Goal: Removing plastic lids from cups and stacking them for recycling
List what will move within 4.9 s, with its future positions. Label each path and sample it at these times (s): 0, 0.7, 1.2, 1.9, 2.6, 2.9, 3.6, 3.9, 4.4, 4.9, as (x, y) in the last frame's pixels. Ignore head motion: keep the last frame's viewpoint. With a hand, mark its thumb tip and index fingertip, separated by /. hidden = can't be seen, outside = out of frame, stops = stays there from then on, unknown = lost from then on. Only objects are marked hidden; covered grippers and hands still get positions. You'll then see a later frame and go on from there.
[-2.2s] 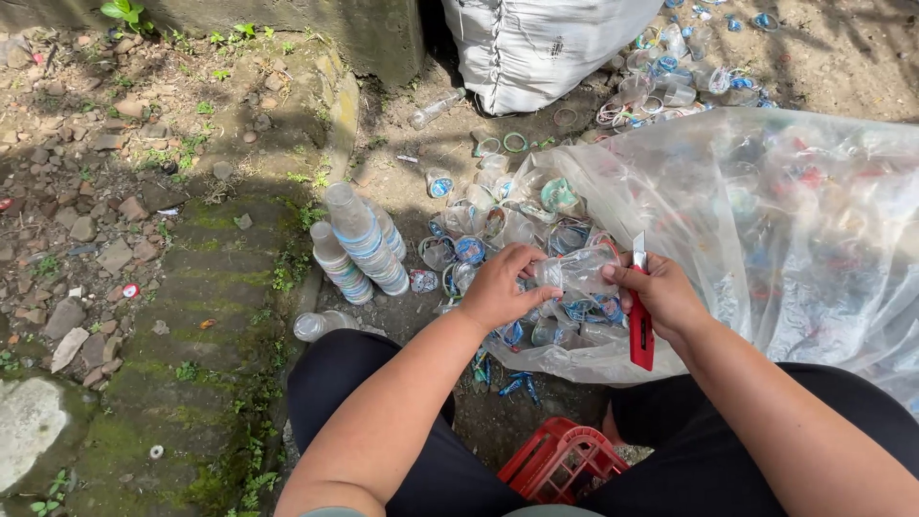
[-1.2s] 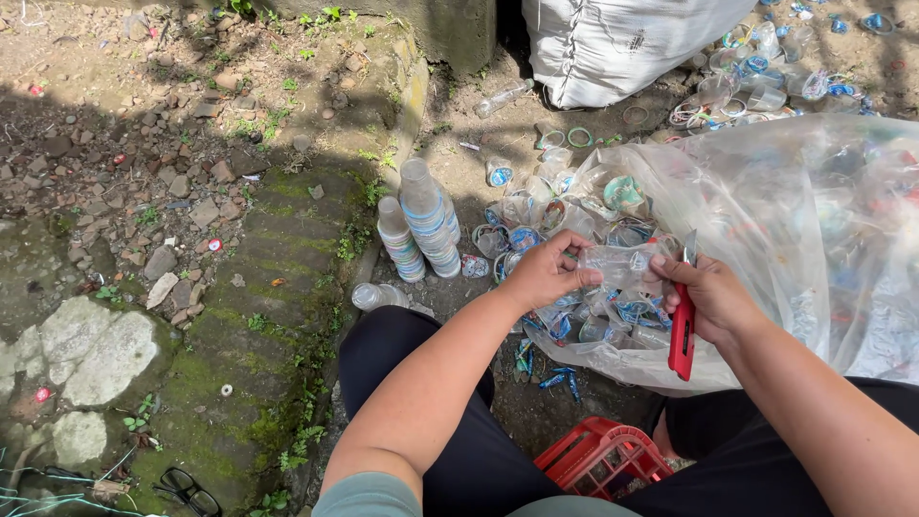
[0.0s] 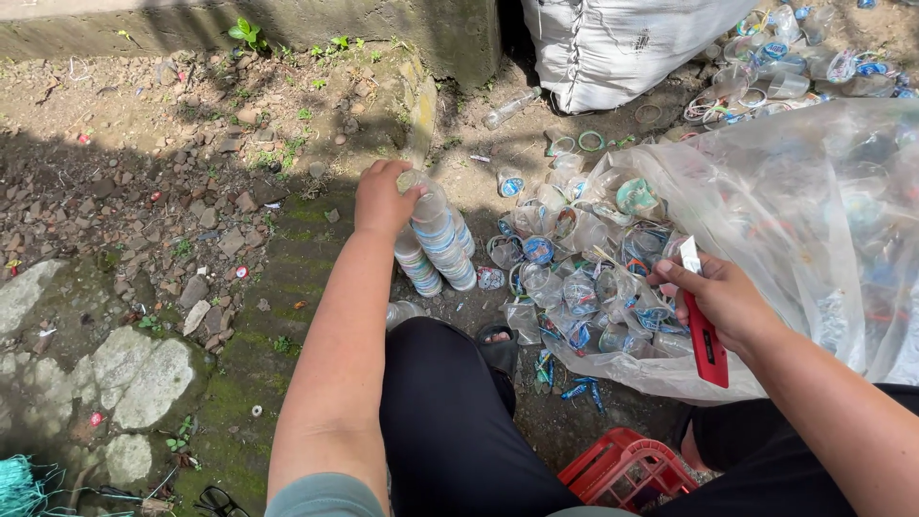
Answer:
red utility knife: (704, 325) (691, 331) (682, 323) (700, 316) (797, 319) (756, 300) (691, 248) (669, 244) (697, 264) (715, 233)
clear plastic cup: (419, 192) (418, 190) (423, 214) (414, 205) (406, 202) stops
plastic cup with orange Cleo lid: hidden hidden hidden hidden (673, 271) (673, 271) (673, 271) (666, 271) (659, 280) (642, 257)
left hand: (419, 192)/(409, 169) (448, 201)/(387, 169) (447, 223)/(400, 204) (444, 215)/(394, 193) (454, 163)/(422, 140) (508, 198)/(489, 178) (539, 230)/(532, 209) (547, 230)/(545, 213) (552, 234)/(548, 218) (632, 278)/(595, 237)
right hand: (665, 268)/(660, 273) (654, 277)/(646, 287) (644, 276)/(639, 281) (662, 287)/(663, 275) (766, 313)/(743, 291) (747, 319)/(750, 303) (686, 267)/(698, 258) (664, 260)/(670, 247) (678, 259)/(668, 255) (679, 239)/(682, 232)

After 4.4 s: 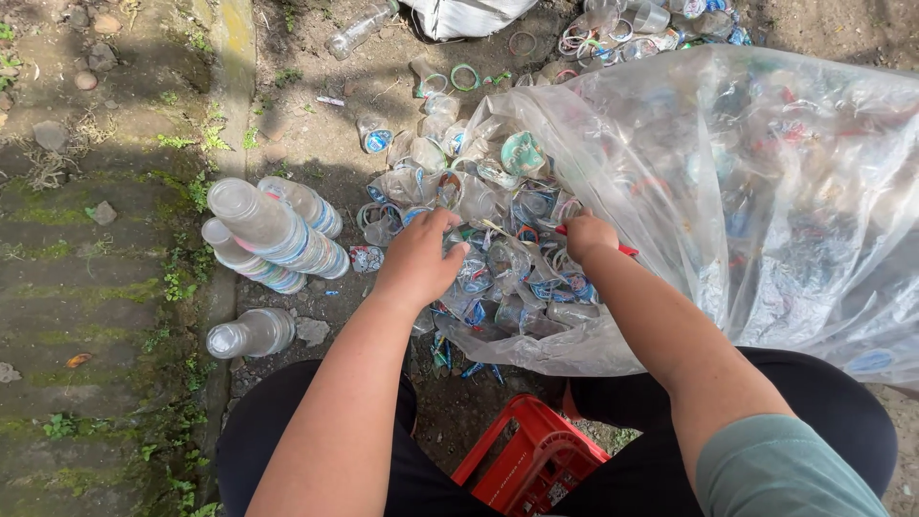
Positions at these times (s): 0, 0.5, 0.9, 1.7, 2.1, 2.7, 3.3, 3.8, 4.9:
red utility knife: (592, 238) (629, 233) (608, 317) (574, 330) (572, 332) (573, 333) (571, 327) (573, 318) (584, 308)
plastic cup with orange Cleo lid: (557, 256) (560, 264) (556, 288) (518, 283) (511, 281) (514, 285) (523, 291) stops
left hand: (460, 248)/(451, 223) (560, 306)/(510, 247) (569, 319)/(541, 250) (524, 313)/(521, 244) (518, 299)/(525, 248) (516, 297)/(535, 255) (518, 308)/(545, 263) (523, 308)/(530, 259) (546, 334)/(525, 262)
right hand: (575, 234)/(564, 229) (594, 239)/(596, 231) (563, 319)/(567, 308) (568, 335)/(566, 331) (564, 342)/(559, 332) (565, 344)/(557, 332) (562, 335)/(560, 326) (559, 330)/(560, 317) (569, 320)/(570, 303)

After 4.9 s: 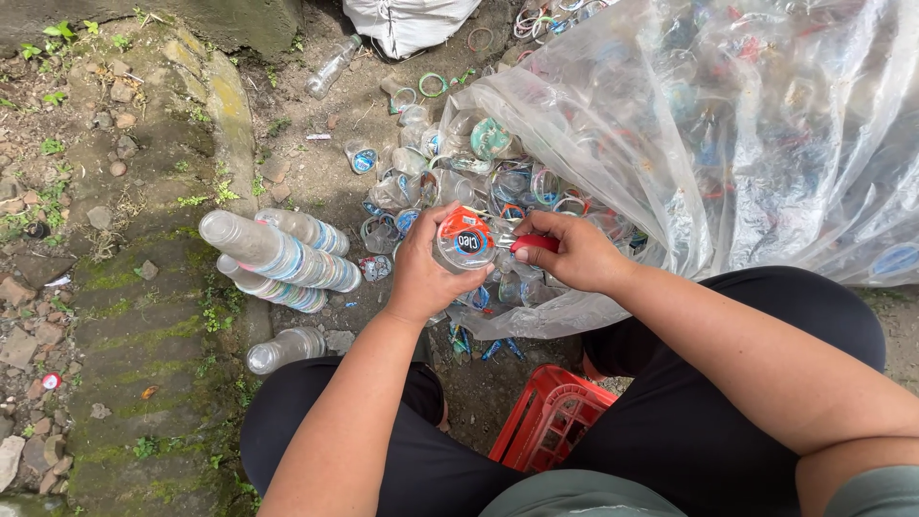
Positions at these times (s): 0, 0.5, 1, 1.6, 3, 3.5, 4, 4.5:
red utility knife: (531, 244) (532, 246) (538, 244) (533, 246) (536, 256) (524, 265) (535, 237) (520, 247)
plastic cup with orange Cleo lid: (465, 241) (468, 249) (466, 246) (471, 251) (464, 263) (461, 261) (481, 216) (474, 213)
left hand: (494, 271)/(459, 210) (491, 286)/(468, 216) (488, 287)/(464, 215) (493, 289)/(471, 219) (472, 302)/(474, 235) (467, 294)/(459, 224) (495, 257)/(481, 242) (487, 235)/(479, 226)
right hand: (519, 257)/(519, 243) (520, 263)/(519, 247) (525, 260)/(524, 245) (522, 264)/(522, 245) (524, 271)/(511, 252) (522, 277)/(496, 253) (518, 243)/(507, 216) (509, 253)/(496, 225)

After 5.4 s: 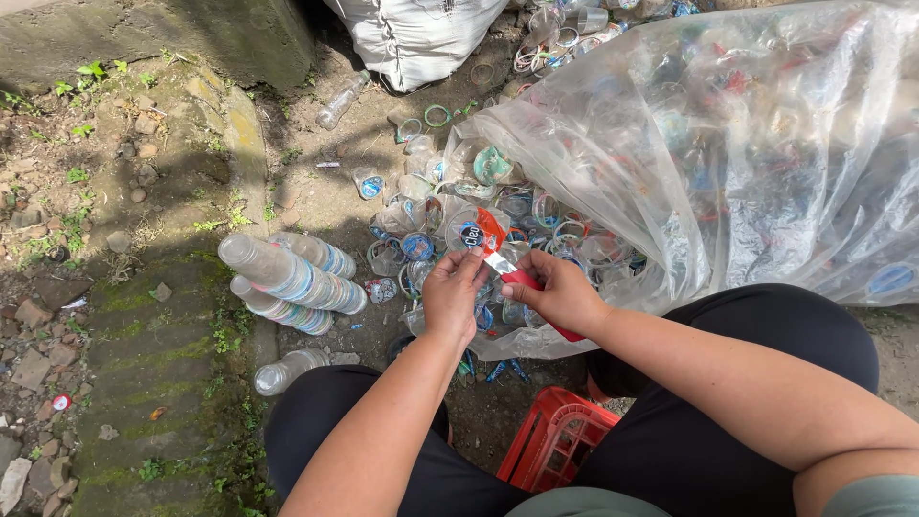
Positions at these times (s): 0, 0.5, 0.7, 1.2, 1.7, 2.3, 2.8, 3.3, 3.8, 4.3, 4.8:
red utility knife: (527, 287) (534, 297) (535, 296) (536, 302) (538, 302) (542, 308) (550, 308) (550, 307) (559, 305) (558, 318) (545, 317)
plastic cup with orange Cleo lid: (474, 236) (478, 235) (478, 234) (484, 239) (480, 240) (488, 250) (488, 253) (478, 260) (483, 266) (482, 259) (486, 251)
left hand: (479, 246)/(476, 253) (481, 251)/(478, 260) (483, 253)/(478, 262) (486, 257)/(484, 266) (482, 257)/(479, 266) (489, 269)/(482, 274) (486, 274)/(477, 278) (472, 281)/(464, 284) (474, 283)/(465, 285) (472, 272)/(466, 273) (495, 268)/(482, 271)
right hand: (508, 292)/(518, 278) (508, 285)/(516, 288) (509, 286)/(516, 287) (511, 282)/(515, 286) (514, 287)/(517, 289) (513, 288)/(516, 290) (519, 289)/(523, 291) (523, 296)/(526, 297) (532, 293)/(533, 293) (526, 293)/(512, 272) (523, 292)/(514, 263)

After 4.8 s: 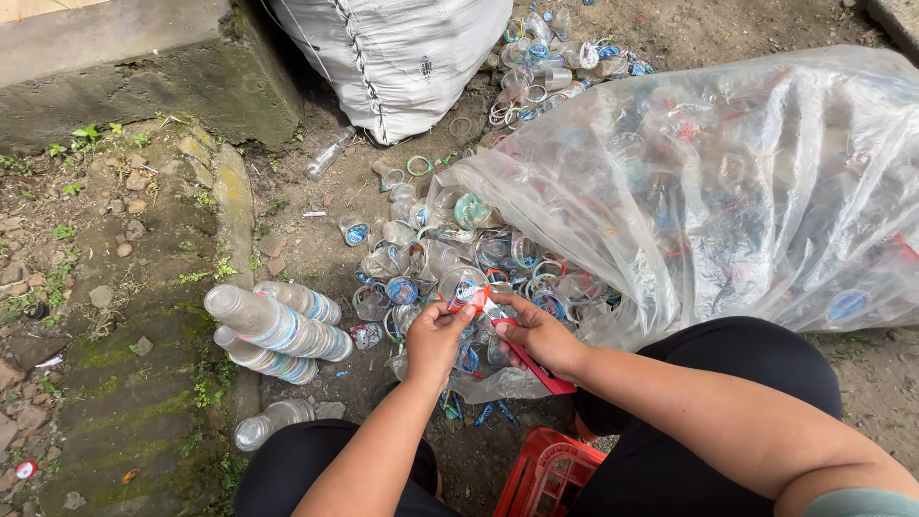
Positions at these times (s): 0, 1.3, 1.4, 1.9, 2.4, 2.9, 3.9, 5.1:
red utility knife: (523, 350) (521, 344) (520, 344) (523, 348) (521, 353) (524, 350) (527, 351) (532, 333)
left hand: (473, 305)/(461, 308) (473, 293)/(463, 303) (472, 294)/(461, 304) (466, 305)/(456, 315) (458, 305)/(447, 316) stops
right hand: (500, 327)/(491, 299) (502, 322)/(495, 297) (502, 323)/(498, 312) (503, 331)/(498, 327) (501, 331)/(501, 343) (503, 329)/(504, 341) (504, 330)/(508, 342) (509, 317)/(514, 328)

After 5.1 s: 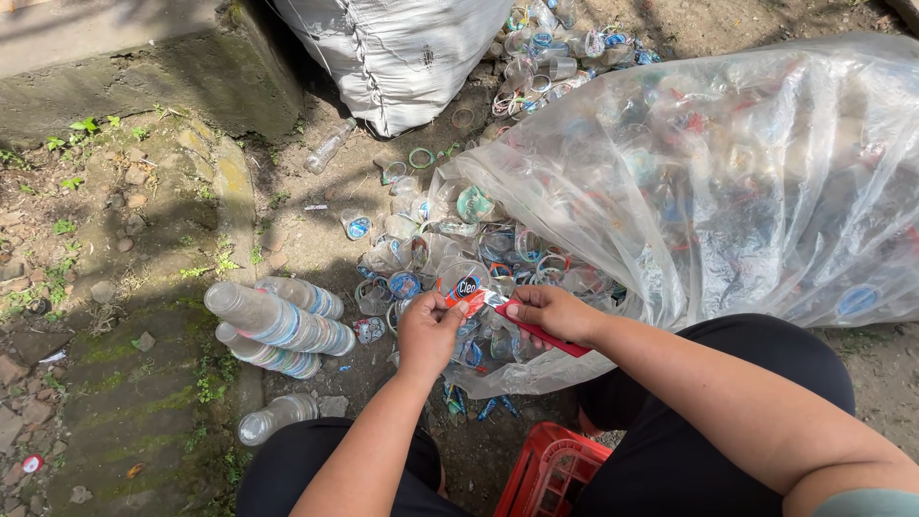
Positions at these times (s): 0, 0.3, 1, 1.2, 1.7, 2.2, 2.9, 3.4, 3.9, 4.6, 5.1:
red utility knife: (534, 325) (533, 325) (529, 325) (531, 322) (534, 321) (533, 312) (529, 315) (530, 298) (529, 289) (555, 274) (554, 274)
plastic cup with orange Cleo lid: (462, 284) (463, 284) (465, 286) (465, 285) (465, 284) (458, 283) (467, 307) (463, 319) (490, 318) (497, 281) (497, 285)
left hand: (464, 305)/(450, 312) (465, 305)/(452, 313) (464, 303)/(453, 311) (466, 305)/(454, 313) (465, 306)/(452, 311) (457, 306)/(446, 314) (453, 326)/(446, 327) (442, 337)/(438, 335) (478, 338)/(473, 333) (448, 287)/(445, 281) (467, 299)/(458, 273)
right hand: (512, 308)/(516, 319) (509, 308)/(513, 320) (507, 307)/(510, 318) (509, 306)/(514, 318) (513, 308)/(519, 320) (516, 305)/(522, 316) (520, 316)/(526, 322) (528, 301)/(532, 306) (513, 306)/(519, 299) (527, 271)/(530, 266) (525, 273)/(530, 270)

